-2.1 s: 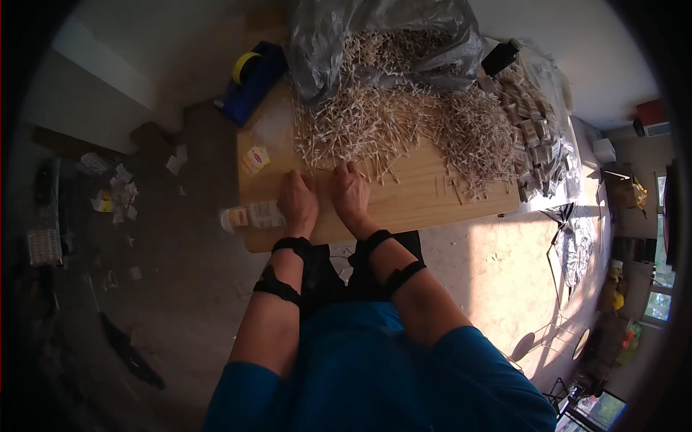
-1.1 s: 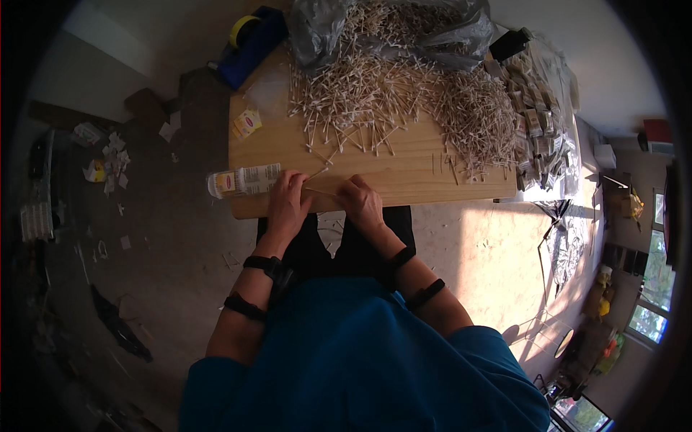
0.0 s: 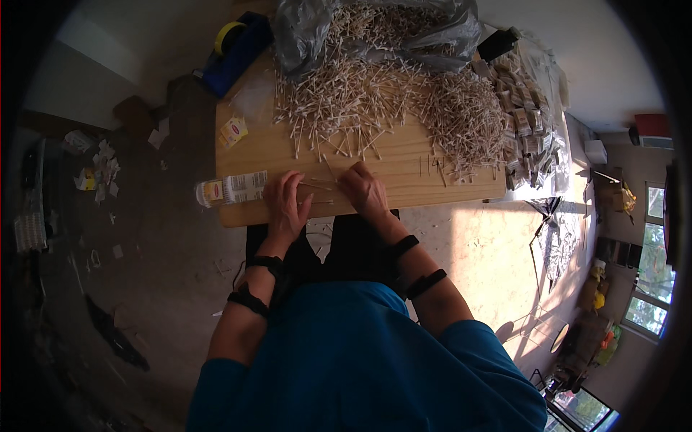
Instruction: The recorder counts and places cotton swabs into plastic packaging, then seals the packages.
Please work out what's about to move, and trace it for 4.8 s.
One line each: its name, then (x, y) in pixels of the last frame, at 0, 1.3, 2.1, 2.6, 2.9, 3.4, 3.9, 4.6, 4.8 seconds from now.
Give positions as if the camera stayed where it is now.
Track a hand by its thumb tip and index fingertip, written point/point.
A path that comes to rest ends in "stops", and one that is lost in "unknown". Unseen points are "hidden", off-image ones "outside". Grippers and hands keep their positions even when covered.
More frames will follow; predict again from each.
left hand: (309, 197)/(302, 178) (316, 214)/(313, 186) (317, 211)/(315, 179) (316, 212)/(314, 186) (318, 210)/(315, 185) (319, 209)/(315, 180) stops
right hand: (341, 186)/(341, 181) (339, 184)/(339, 178) (328, 186)/(327, 182) (336, 177)/(337, 176) (336, 166)/(340, 169) (326, 184)/(330, 179) (338, 161)/(343, 162) (333, 170)/(337, 165) (326, 185)/(326, 179)

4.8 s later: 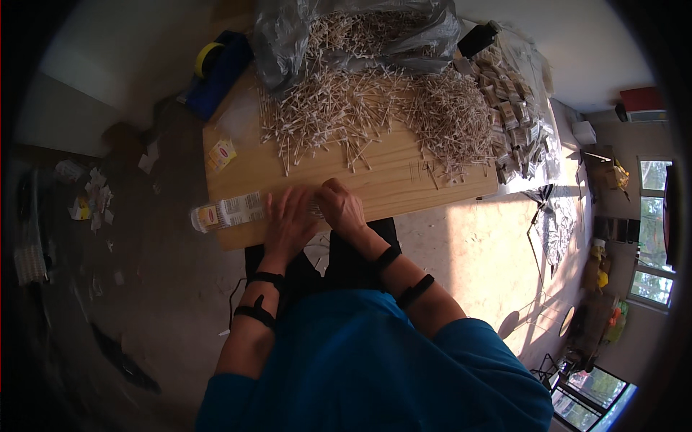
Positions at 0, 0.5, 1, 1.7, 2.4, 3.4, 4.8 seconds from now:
bunch of wooden cotton swabs: (315, 205) (314, 210) (314, 210) (313, 207) (307, 200) (302, 200) (300, 200)
left hand: (312, 226)/(307, 193) (314, 225)/(305, 194) (314, 225)/(304, 194) (313, 225)/(303, 191) (300, 213)/(287, 175) (286, 190)/(275, 167) (285, 186)/(278, 165)
right hand: (320, 200)/(319, 194) (343, 183)/(344, 180) (342, 174)/(342, 163) (316, 172)/(313, 165) (339, 195)/(337, 187) (320, 191)/(320, 174) (316, 190)/(320, 173)

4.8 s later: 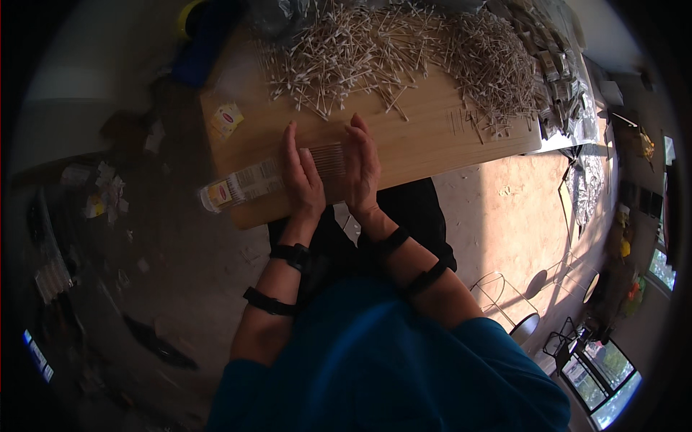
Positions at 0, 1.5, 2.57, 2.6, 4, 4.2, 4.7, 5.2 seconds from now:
bunch of wooden cotton swabs: (328, 162) (267, 182) (250, 185) (251, 184) (252, 183) (248, 184) (224, 191) (221, 194)
left hand: (308, 148)/(297, 123) (294, 212)/(263, 161) (265, 215)/(226, 175) (265, 214)/(227, 174) (198, 195)/(189, 183) (208, 183)/(220, 178) (209, 182)/(223, 192) (185, 205)/(187, 197)
right hand: (345, 148)/(349, 128) (280, 185)/(273, 156) (283, 188)/(268, 159) (282, 187)/(268, 159) (276, 164)/(270, 137) (270, 163)/(258, 144) (243, 177)/(236, 159) (314, 129)/(315, 121)

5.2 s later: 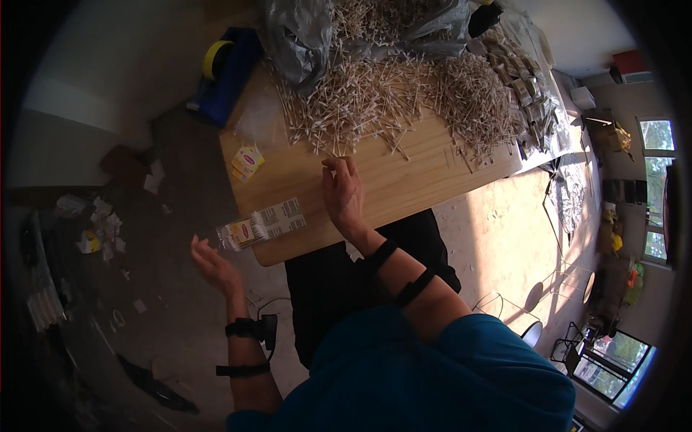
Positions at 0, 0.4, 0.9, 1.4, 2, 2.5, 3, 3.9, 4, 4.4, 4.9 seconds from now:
bunch of wooden cotton swabs: hidden (346, 186) (335, 179) (323, 194) (322, 208) (348, 206) (347, 201) (350, 200) (350, 199) (351, 200) (347, 206)
left hand: (201, 244)/(201, 236) (330, 237)/(333, 223) (322, 198)/(318, 167) (310, 203)/(288, 185) (309, 218)/(314, 205) (341, 217)/(338, 200) (344, 211)/(339, 196) (345, 208)/(343, 193) stops
right hand: (326, 171)/(327, 164) (356, 186)/(360, 186) (352, 184)/(351, 173) (339, 183)/(342, 179) (377, 179)/(378, 173) (365, 197)/(368, 189) (363, 182)/(363, 179) (377, 163)/(378, 158) (373, 166)/(373, 159) (376, 181)/(375, 178) (318, 177)/(318, 175)

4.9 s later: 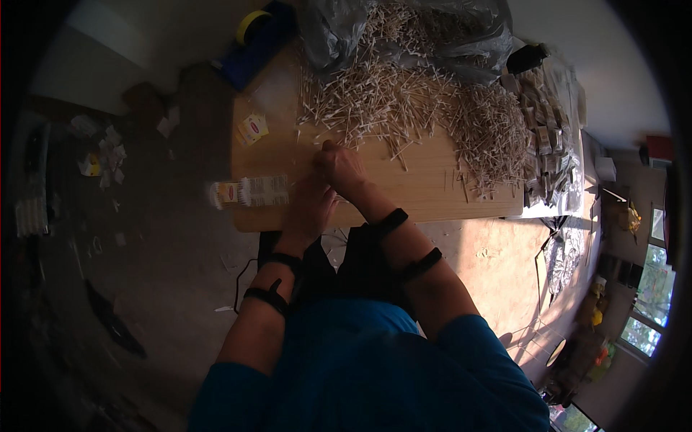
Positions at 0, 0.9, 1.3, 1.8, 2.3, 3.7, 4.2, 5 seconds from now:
right hand: (315, 162)/(316, 160) (340, 174)/(338, 170) (354, 153)/(355, 147) (341, 146)/(339, 142) (351, 168)/(350, 156) (350, 162)/(349, 156) (349, 174)/(348, 170) (377, 151)/(372, 141)

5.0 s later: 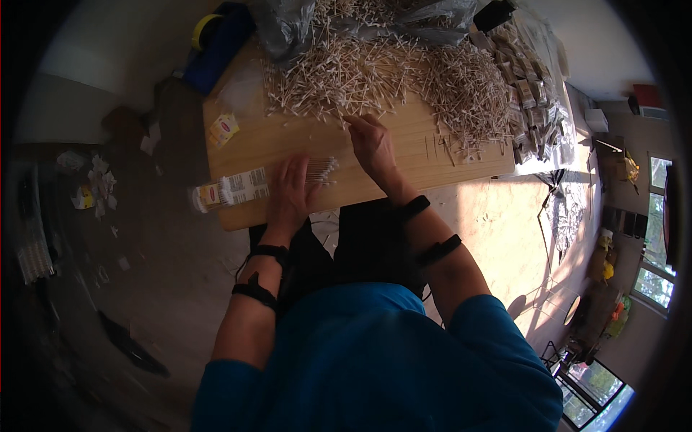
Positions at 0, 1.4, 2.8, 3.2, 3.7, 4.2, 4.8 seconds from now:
bunch of wooden cotton swabs: (318, 171) (304, 171) (286, 172) (289, 169) (259, 181) (269, 184) (270, 181)
left hand: (316, 184)/(306, 154) (268, 158)/(260, 137) (267, 163)/(252, 146) (267, 160)/(256, 144) (238, 209)/(217, 188) (286, 225)/(253, 175) (289, 220)/(260, 165)
right hand: (352, 128)/(345, 120) (343, 154)/(340, 140) (303, 151)/(296, 141) (318, 145)/(309, 133) (280, 206)/(275, 154) (273, 202)/(271, 158) (271, 191)/(269, 161)

